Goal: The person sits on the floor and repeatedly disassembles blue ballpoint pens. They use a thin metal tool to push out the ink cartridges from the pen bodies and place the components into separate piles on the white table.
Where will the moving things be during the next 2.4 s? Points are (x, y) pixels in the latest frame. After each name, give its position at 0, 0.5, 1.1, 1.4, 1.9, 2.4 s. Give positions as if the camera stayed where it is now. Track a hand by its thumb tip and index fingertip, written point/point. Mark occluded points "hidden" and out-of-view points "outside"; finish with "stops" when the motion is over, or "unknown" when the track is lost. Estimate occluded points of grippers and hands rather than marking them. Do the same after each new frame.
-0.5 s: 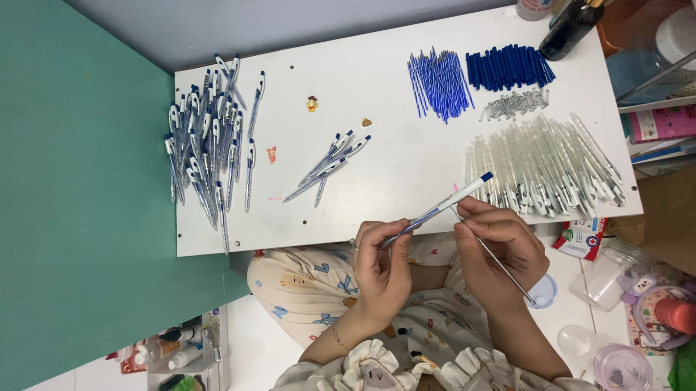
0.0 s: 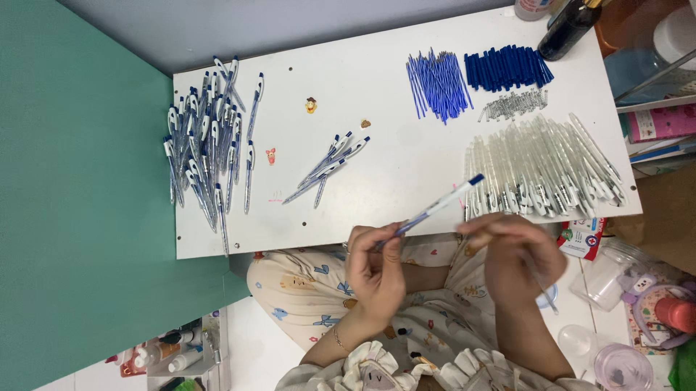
clear pen body with white clip: (423, 216) (457, 233) (437, 231) (397, 215) (377, 204) (393, 212)
dark blue pen plunger: (476, 179) (512, 219) (488, 218) (535, 163) hidden hidden
thin metal rod: (536, 277) (551, 260) (556, 246) (622, 199) (535, 73) hidden
left hand: (394, 240)/(392, 232) (410, 245)/(416, 243) (398, 241)/(397, 236) (376, 229)/(371, 222) (379, 236)/(371, 214) (415, 228)/(384, 185)
right hand: (500, 243)/(493, 225) (510, 219)/(505, 213) (500, 212)/(501, 219) (562, 167)/(564, 163) (521, 65)/(524, 55) (452, 225)/(446, 193)

